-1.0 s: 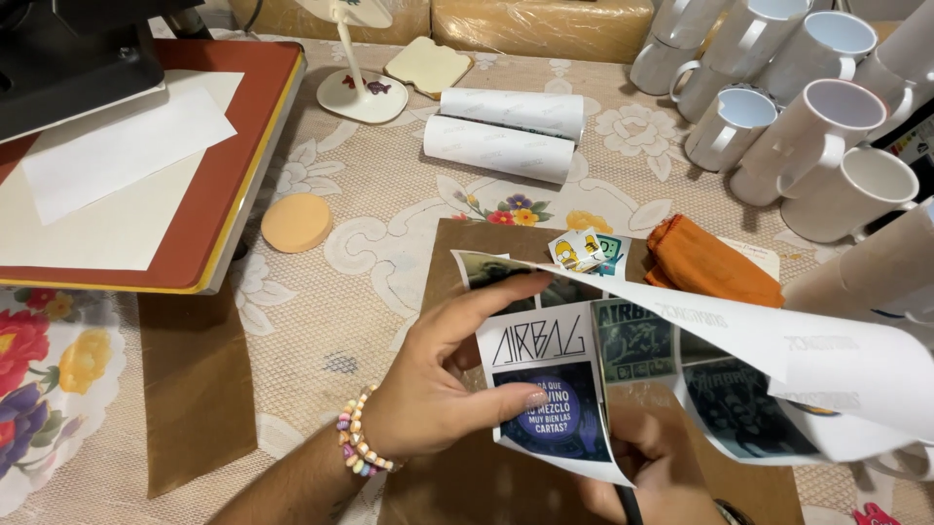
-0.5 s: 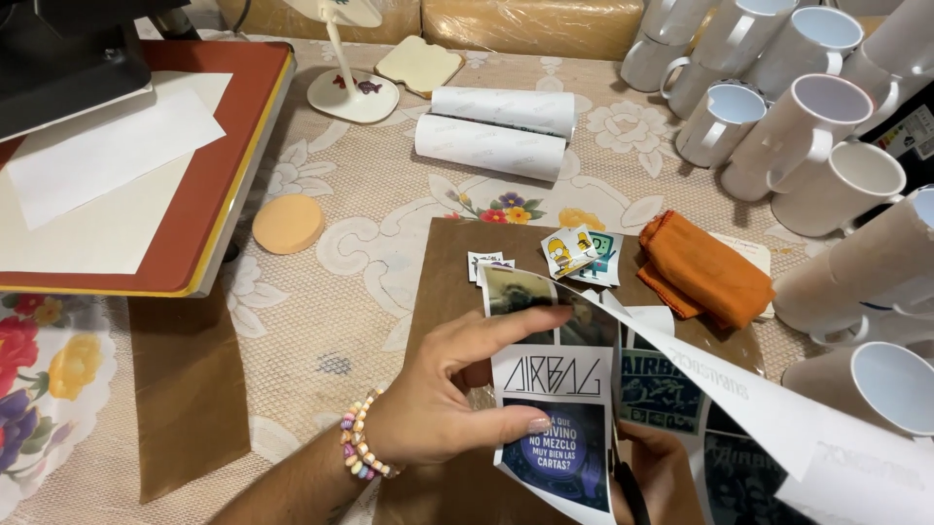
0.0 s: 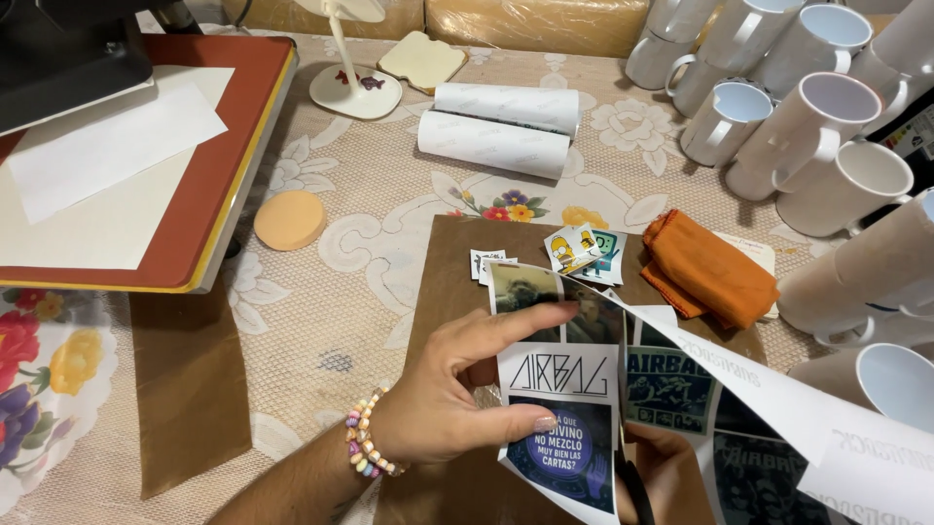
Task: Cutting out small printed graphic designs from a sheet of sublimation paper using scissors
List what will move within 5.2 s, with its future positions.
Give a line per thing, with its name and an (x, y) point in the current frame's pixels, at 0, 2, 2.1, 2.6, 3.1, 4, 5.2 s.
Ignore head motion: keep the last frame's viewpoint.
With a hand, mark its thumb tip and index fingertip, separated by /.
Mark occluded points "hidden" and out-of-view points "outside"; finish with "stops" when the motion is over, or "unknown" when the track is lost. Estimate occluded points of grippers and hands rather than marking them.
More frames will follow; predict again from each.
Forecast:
black-handled scissors: (623, 459) (643, 464) (636, 453) (651, 446) (659, 426) (706, 303) (678, 356)
curled printed sublimation sheet: (679, 394) (689, 359) (684, 357) (664, 349) (546, 225) (556, 243) (518, 390)
left hand: (553, 420)/(563, 316) (529, 371)/(553, 334) (496, 349)/(534, 345) (477, 378)/(561, 354) (499, 333)/(505, 263) (503, 315)/(514, 293) (523, 382)/(520, 392)
right hand: (588, 459)/(607, 424) outside/(650, 500) (648, 506)/(641, 475) (612, 444)/(599, 407) (626, 477)/(649, 442) (632, 310)/(671, 285) (628, 373)/(649, 367)

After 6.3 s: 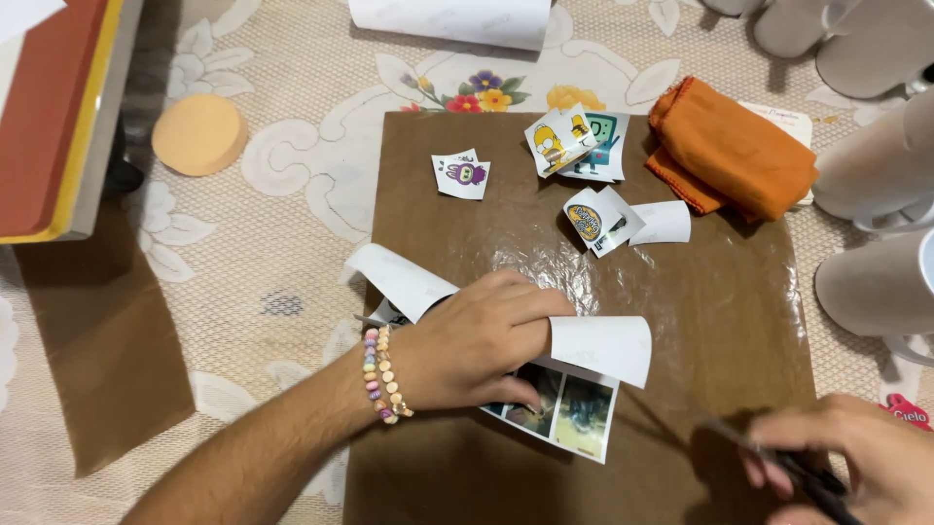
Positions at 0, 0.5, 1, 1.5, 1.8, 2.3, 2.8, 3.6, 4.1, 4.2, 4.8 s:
black-handled scissors: (773, 458) (708, 440) (691, 437) (681, 432) (676, 430) (672, 430) (673, 427) (672, 433) (669, 432) (669, 432) (660, 430)
left hand: (543, 414)/(544, 345) (543, 423)/(558, 356) (542, 422)/(559, 351) (539, 425)/(559, 355) (538, 425)/(557, 355) (535, 425)/(556, 353) (535, 425)/(557, 355) (535, 428)/(560, 357) (536, 430)/(562, 358) (536, 430)/(562, 358) (546, 434)/(566, 361)
right hand: (757, 506)/(760, 481) (691, 481)/(710, 464) (684, 474)/(702, 463) (676, 466)/(689, 456) (672, 464)/(686, 455) (668, 461)/(683, 454) (682, 457)/(688, 453) (673, 463)/(687, 460) (669, 463)/(680, 466) (668, 462)/(679, 467) (648, 453)/(666, 456)

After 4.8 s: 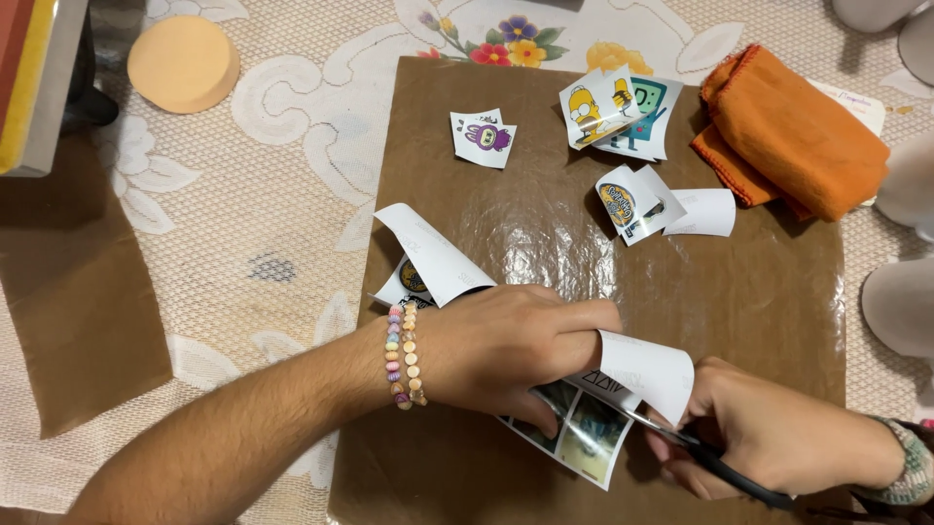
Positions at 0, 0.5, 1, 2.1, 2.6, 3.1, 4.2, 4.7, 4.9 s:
black-handled scissors: (680, 440) (677, 441) (665, 436) (648, 426) (645, 423) (643, 424) (676, 445) (870, 410) (756, 394)
curled printed sublimation sheet: (511, 346) (510, 347) (510, 348) (504, 352) (503, 350) (503, 350) (477, 319) (506, 333) (572, 380)
white AIRBAG logo cutout: hidden hidden hidden hidden hidden hidden (621, 393) (636, 387) (653, 422)
dark blue text cutout: hidden hidden hidden hidden hidden hidden (649, 347) (654, 338) (662, 365)
left hand: (556, 435)/(588, 360) (556, 434)/(589, 362) (567, 441)/(593, 364) (566, 446)/(594, 371) (566, 449)/(596, 371) (563, 450)/(592, 369) (562, 440)/(596, 351) (600, 460)/(640, 344) (643, 457)/(681, 373)
right hand: (664, 463)/(685, 469) (663, 464)/(675, 473) (642, 447)/(648, 439) (624, 446)/(651, 429) (627, 447)/(653, 431) (624, 445)/(648, 432) (648, 463)/(636, 439) (737, 460)/(803, 429) (697, 395)/(737, 388)

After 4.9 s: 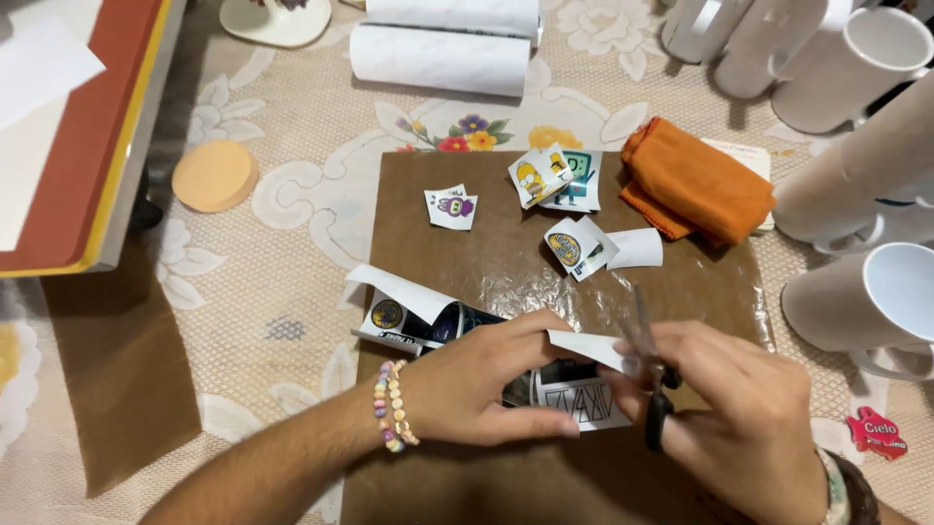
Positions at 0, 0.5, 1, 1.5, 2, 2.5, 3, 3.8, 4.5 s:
black-handled scissors: (652, 372) (726, 246) (683, 232) (659, 264) (599, 290) (687, 361) (598, 421) (583, 416) (575, 409)
curled printed sublimation sheet: (460, 332) (333, 268) stops
white AIRBAG logo cutout: (579, 403) (548, 353) (561, 367) (596, 272) (482, 367) (542, 305) (520, 315) (522, 337) (528, 332)
dark blue text cutout: (581, 357) (588, 286) (564, 307) (541, 239) (513, 327) (491, 353) (463, 363) (460, 380) (465, 375)
left hand: (570, 426)/(595, 361) (539, 330)/(570, 314) (545, 339)/(590, 289) (528, 268)/(513, 226) (456, 333)/(569, 329) (500, 335)/(564, 285) (462, 349)/(537, 311) (455, 368)/(541, 336) (466, 366)/(545, 327)
right hand: (613, 379)/(638, 369) (643, 275)/(687, 279) (605, 283)/(650, 278) (586, 298)/(635, 302) (602, 329)/(610, 323) (641, 426)/(650, 385) (598, 430)/(636, 432) (573, 436)/(615, 437) (565, 434)/(613, 435)

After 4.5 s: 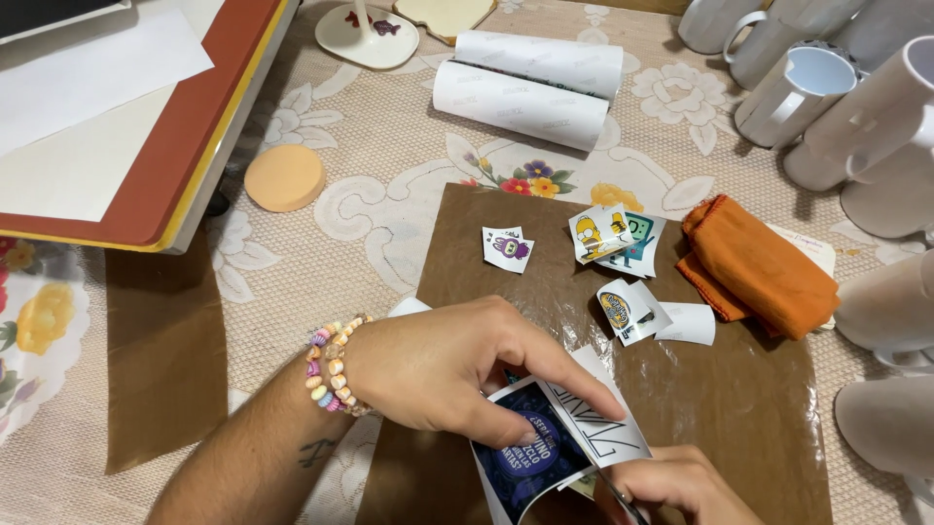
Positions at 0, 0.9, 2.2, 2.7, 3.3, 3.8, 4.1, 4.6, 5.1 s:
black-handled scissors: (616, 493) (602, 468) (601, 467) (609, 472) (610, 468) (646, 387) (645, 378) (627, 386) (609, 394)
curled printed sublimation sheet: (412, 309) (412, 309) (412, 309) (412, 309) (412, 309) (412, 309) (412, 309) (412, 309) (551, 424)
white AIRBAG logo cutout: (598, 416) (595, 407) (593, 404) (606, 418) (592, 371) (414, 168) (426, 192) (418, 220) (418, 220)
dark blue text cutout: (525, 448) (523, 444) (522, 442) (536, 453) (524, 422) (417, 217) (449, 229) stops
left hand: (528, 437)/(618, 414) (521, 433)/(616, 414) (522, 432)/(616, 409) (539, 449)/(627, 422) (533, 400)/(605, 360) (418, 215)/(423, 155) (413, 195)/(429, 182) (418, 274)/(413, 278) (467, 356)/(486, 327)
right hand: (605, 520)/outside (610, 516)/outside (610, 518)/outside (600, 515)/outside (588, 519)/outside (607, 418)/(638, 426) (607, 408)/(637, 418) (591, 415)/(620, 421) (570, 417)/(603, 416)

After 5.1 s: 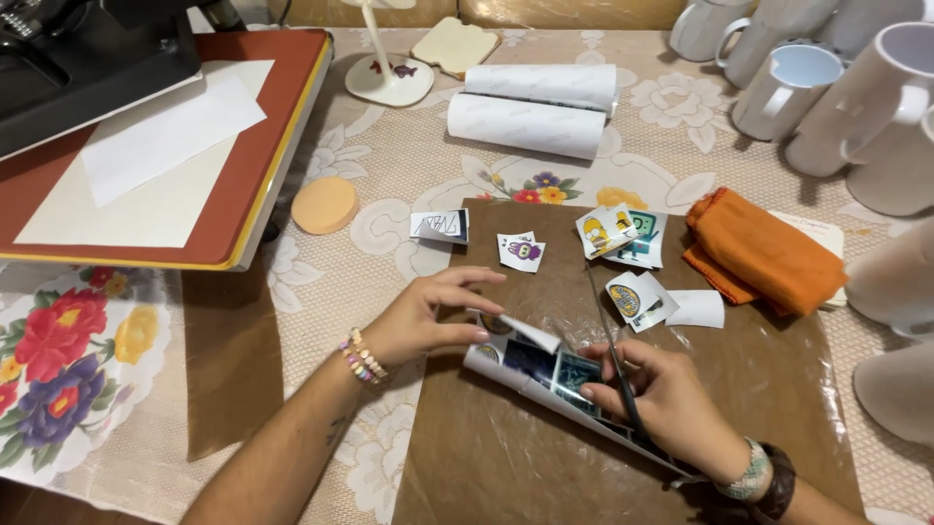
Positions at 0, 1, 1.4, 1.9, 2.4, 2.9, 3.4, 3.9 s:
black-handled scissors: (617, 367) (719, 296) (733, 314) (740, 316) (637, 450) (636, 434) (636, 425) (648, 420)
curled printed sublimation sheet: (552, 375) (571, 292) (591, 283) (639, 285) (627, 228) (600, 218) (661, 238) (734, 246)
left hand: (485, 338)/(500, 312) (529, 348)/(486, 277) (537, 319)/(561, 272) (563, 332)/(604, 283) (599, 346)/(605, 238) (585, 352)/(573, 216) (589, 378)/(619, 271) (604, 334)/(634, 295)
right hand: (583, 390)/(614, 388) (644, 312)/(675, 322) (659, 325)/(694, 339) (677, 325)/(704, 337) (606, 493)/(631, 487) (590, 470)/(624, 462) (591, 465)/(628, 468) (597, 462)/(630, 464)

